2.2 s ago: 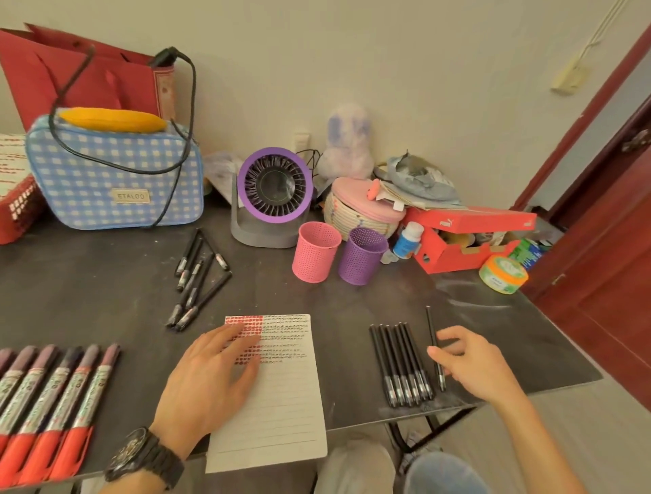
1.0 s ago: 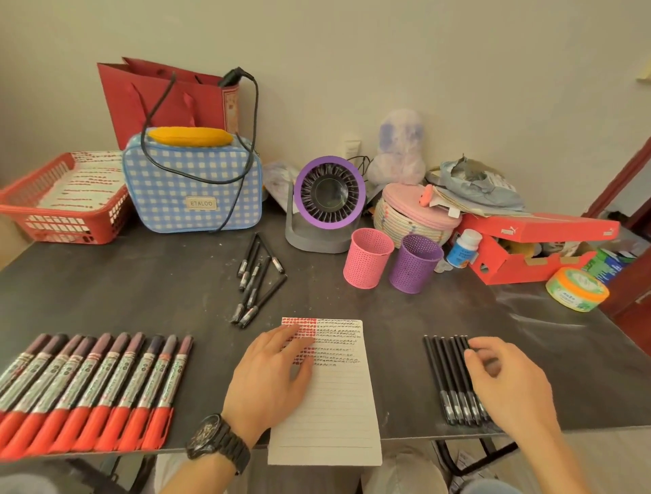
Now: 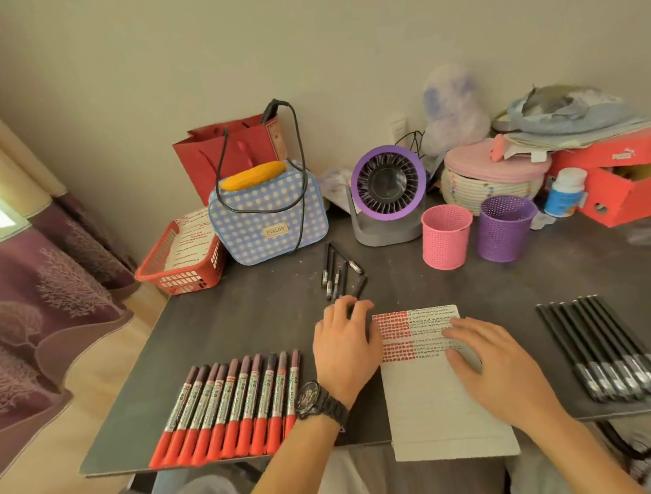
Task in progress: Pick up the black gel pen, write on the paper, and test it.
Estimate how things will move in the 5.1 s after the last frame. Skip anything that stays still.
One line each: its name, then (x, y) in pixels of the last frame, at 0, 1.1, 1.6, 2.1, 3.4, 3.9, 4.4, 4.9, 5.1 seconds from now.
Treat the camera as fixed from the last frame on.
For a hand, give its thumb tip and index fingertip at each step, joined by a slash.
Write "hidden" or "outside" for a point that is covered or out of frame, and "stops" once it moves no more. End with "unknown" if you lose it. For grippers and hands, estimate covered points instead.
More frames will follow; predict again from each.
black gel pen: (358, 292) (446, 332) (489, 340) (533, 321) (479, 319) (479, 319) (480, 318) (477, 334) (477, 334)
left hand: (377, 323)/(373, 304) (427, 341)/(432, 331) (474, 353)/(450, 377) (421, 362)/(404, 343) (412, 373)/(391, 346) (412, 372)/(391, 346) (414, 373)/(392, 346) (412, 373)/(391, 355) (385, 350)/(388, 362)
right hand: (450, 356)/(444, 337) (465, 342)/(457, 337) (483, 330)/(483, 354) (529, 318)/(524, 319) (449, 325)/(462, 341) (449, 325)/(459, 338) (452, 326)/(464, 340) (466, 322)/(442, 322) (466, 324)/(459, 332)

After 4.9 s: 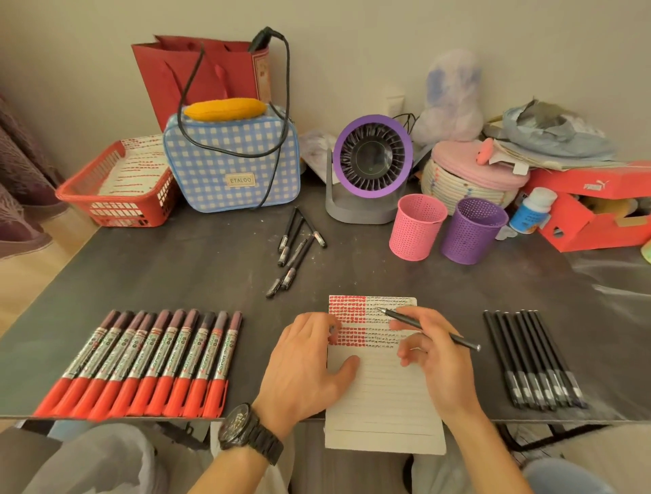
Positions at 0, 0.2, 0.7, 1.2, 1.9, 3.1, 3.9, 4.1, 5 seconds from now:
black gel pen: (428, 329) (429, 329) (417, 335) (410, 336) (386, 340) (603, 345) (573, 361) stops
left hand: (357, 356)/(339, 335) (336, 329)/(335, 341) (330, 335)/(343, 313) (340, 341)/(344, 325) (347, 349)/(352, 336) (358, 356)/(354, 327) stops
right hand: (422, 315)/(399, 311) (421, 318)/(413, 324) (420, 330)/(406, 326) (412, 332)/(403, 331) (387, 337)/(380, 338) (587, 346)/(600, 342) (573, 356)/(573, 357) (569, 354)/(570, 356) (394, 354)/(393, 332)

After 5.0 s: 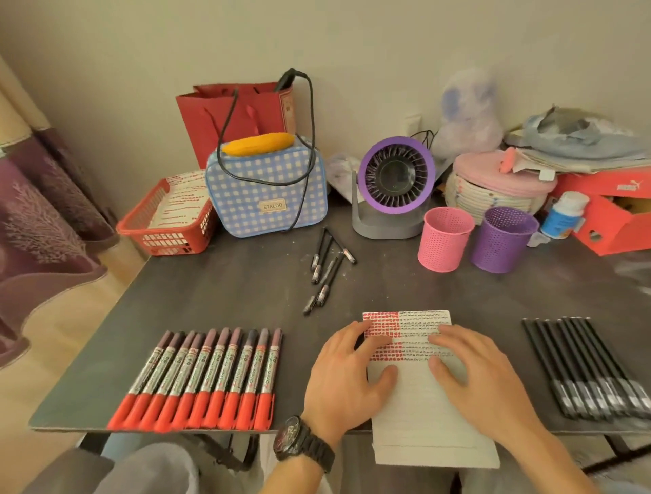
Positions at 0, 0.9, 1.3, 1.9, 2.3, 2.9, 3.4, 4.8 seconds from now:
black gel pen: (319, 250) (319, 250) (305, 260) (338, 242) (449, 342) (491, 348) (520, 336) (480, 332)
left hand: (392, 365)/(389, 334) (306, 264)/(309, 249) (303, 264)/(297, 262) (324, 265)/(329, 260) (433, 359)/(442, 345) (474, 356)/(444, 373) (424, 357)/(395, 350) (405, 374)/(376, 330)
right hand: (432, 365)/(429, 343) (434, 362)/(430, 342) (433, 360)/(429, 341) (429, 361)/(426, 343) (458, 334)/(452, 340) (472, 344)/(457, 355) (506, 328)/(485, 330) (449, 330)/(460, 351)

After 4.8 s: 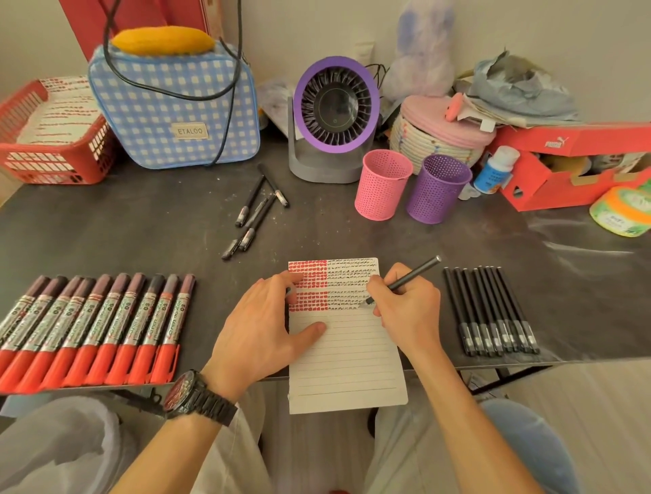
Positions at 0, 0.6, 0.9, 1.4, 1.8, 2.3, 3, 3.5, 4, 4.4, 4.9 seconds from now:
black gel pen: (403, 280) (403, 279) (432, 276) (384, 287) (378, 293) (370, 296) (347, 302) (347, 296) (479, 262) (566, 286) (530, 307)
left hand: (325, 322)/(301, 278) (327, 323)/(302, 278) (326, 323)/(303, 279) (296, 292)/(306, 282) (302, 301)/(311, 284) (301, 301)/(309, 289) (309, 309)/(319, 291) (321, 309)/(329, 282) (324, 321)/(320, 277) stops
right hand: (374, 278)/(381, 299) (376, 279)/(384, 298) (402, 253)/(403, 281) (371, 277)/(365, 283) (375, 287)/(366, 288) (370, 293)/(363, 291) (346, 302)/(342, 297) (331, 301)/(326, 294) (464, 260)/(458, 262) (550, 295)/(560, 281) (526, 311)/(524, 299)

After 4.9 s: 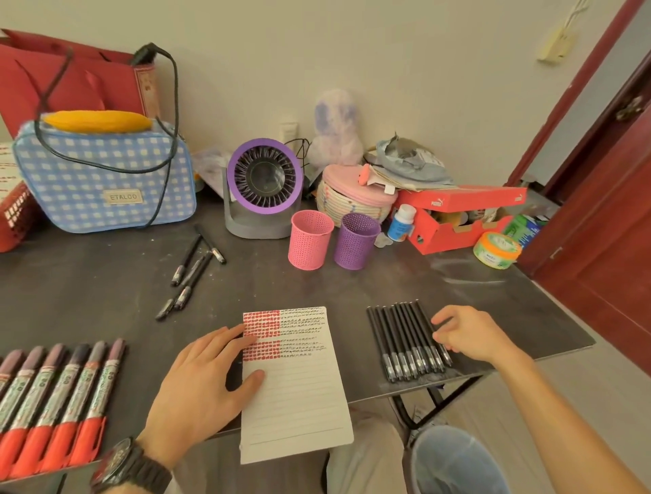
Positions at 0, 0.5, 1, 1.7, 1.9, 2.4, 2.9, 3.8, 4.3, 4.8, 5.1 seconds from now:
black gel pen: (186, 261) (186, 261) (186, 261) (189, 255) (182, 256) (193, 252) (293, 362) (361, 326) (348, 320) (341, 321) (342, 320)
left hand: (262, 368)/(256, 330) (253, 361)/(243, 323) (255, 365)/(247, 331) (182, 263)/(175, 267) (169, 267)/(165, 274) (167, 279)/(172, 279) (246, 359)/(265, 371) (253, 360)/(227, 362) (257, 368)/(243, 360) stops
right hand: (434, 337)/(431, 326) (373, 322)/(369, 314) (296, 357)/(295, 338) (295, 354)/(292, 338) (295, 355)/(292, 339) (293, 361)/(292, 345) (298, 351)/(295, 346) (354, 316)/(336, 316) (314, 309)/(323, 329) (315, 319)/(323, 335) (315, 320)/(322, 337)

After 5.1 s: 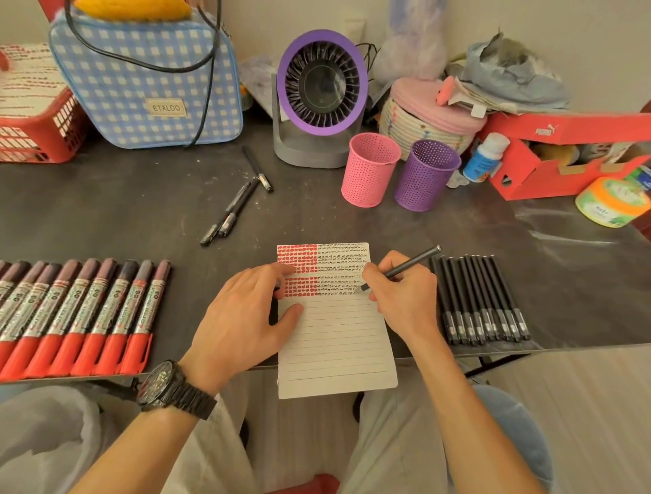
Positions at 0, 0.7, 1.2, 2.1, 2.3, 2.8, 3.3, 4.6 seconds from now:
black gel pen: (400, 268) (403, 267) (425, 267) (368, 283) (363, 283) (360, 285) (334, 293) (541, 278)
left hand: (300, 306)/(283, 298) (302, 305)/(281, 302) (272, 284)/(276, 292) (289, 292)/(293, 276) (288, 292)/(295, 273) (290, 295)/(297, 278) (292, 300)/(302, 282) (305, 310)/(294, 278)
right hand: (368, 265)/(375, 284) (372, 266)/(382, 286) (392, 241)/(391, 255) (372, 279)/(368, 280) (366, 279)/(363, 280) (361, 283)/(360, 283) (339, 293)/(335, 287) (536, 274)/(542, 270)

